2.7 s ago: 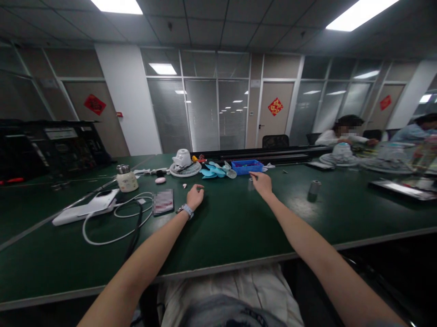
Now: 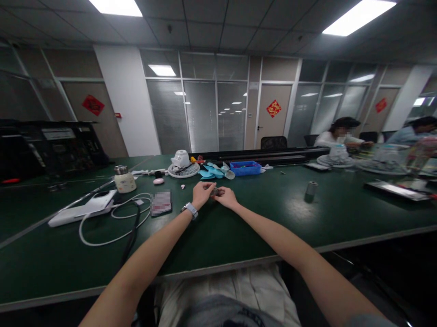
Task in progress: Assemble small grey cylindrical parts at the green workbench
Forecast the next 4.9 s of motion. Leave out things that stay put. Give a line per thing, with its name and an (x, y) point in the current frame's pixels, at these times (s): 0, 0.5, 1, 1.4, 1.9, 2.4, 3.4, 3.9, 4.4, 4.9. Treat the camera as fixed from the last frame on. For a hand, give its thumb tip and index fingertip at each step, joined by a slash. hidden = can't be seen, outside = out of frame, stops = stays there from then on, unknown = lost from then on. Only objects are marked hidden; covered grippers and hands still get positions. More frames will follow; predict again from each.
small grey metal cylinder: (214, 193) (227, 185) (248, 182) (248, 185) (248, 185) (248, 185) (249, 184) (219, 190) (215, 192) (251, 181)
left hand: (214, 183)/(213, 184) (209, 194)/(208, 194) (199, 186)/(198, 185) (197, 187)/(195, 185) (198, 188)/(196, 186) (199, 188)/(196, 186) (200, 189)/(197, 186) (216, 187)/(215, 184) (213, 182)/(212, 184) (209, 195)/(207, 196)
right hand: (212, 197)/(214, 192) (223, 190)/(227, 186) (243, 185)/(251, 176) (208, 202)/(204, 199) (247, 179)/(242, 173) (250, 179)/(245, 174) (245, 186)/(250, 181) (215, 195)/(216, 188) (212, 197)/(214, 191) (247, 183)/(251, 181)

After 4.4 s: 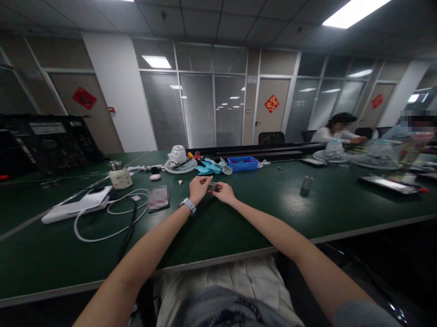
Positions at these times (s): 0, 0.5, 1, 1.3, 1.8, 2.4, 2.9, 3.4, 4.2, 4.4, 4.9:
small grey metal cylinder: (213, 187) (248, 176) (248, 180) (248, 180) (248, 180) (248, 180) (248, 178) (216, 184) (216, 185) (234, 178) (238, 178)
left hand: (211, 178)/(210, 179) (207, 191)/(205, 191) (197, 182)/(196, 183) (198, 183)/(196, 184) (199, 184)/(197, 184) (199, 184)/(197, 184) (200, 185)/(198, 185) (207, 182)/(206, 181) (205, 189)/(203, 190) (207, 191)/(205, 191) (195, 178)/(194, 181)
right hand: (210, 192)/(212, 186) (245, 179)/(249, 176) (214, 189)/(212, 181) (208, 195)/(203, 193) (252, 172)/(248, 166) (249, 174)/(246, 172) (243, 182)/(251, 174) (212, 189)/(215, 182) (212, 189)/(215, 182) (228, 181)/(232, 175) (224, 181)/(227, 171)

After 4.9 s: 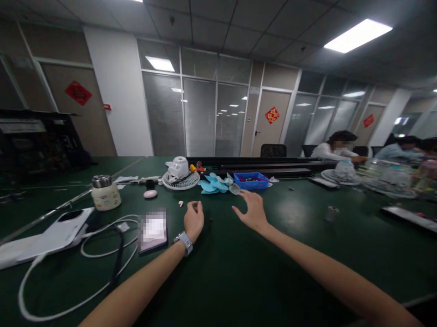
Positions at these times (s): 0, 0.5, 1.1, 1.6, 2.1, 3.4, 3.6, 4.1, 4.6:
small grey metal cylinder: (251, 205) (255, 205) (255, 205) (255, 205) (255, 205) (226, 217) (225, 216) (253, 202) (256, 207)
left hand: (200, 203)/(198, 205) (203, 206)/(201, 208) (207, 209)/(201, 209) (210, 210)/(204, 208) (207, 210)/(201, 207) (225, 211)/(221, 208) (223, 209)/(220, 207) (209, 220)/(206, 218) (192, 212)/(190, 208)
right hand: (235, 209)/(239, 196) (225, 214)/(221, 213) (259, 203)/(254, 200) (258, 201)/(253, 199) (256, 201)/(252, 199) (220, 220)/(224, 212) (220, 221)/(223, 213) (249, 204)/(253, 200) (205, 227)/(203, 217)

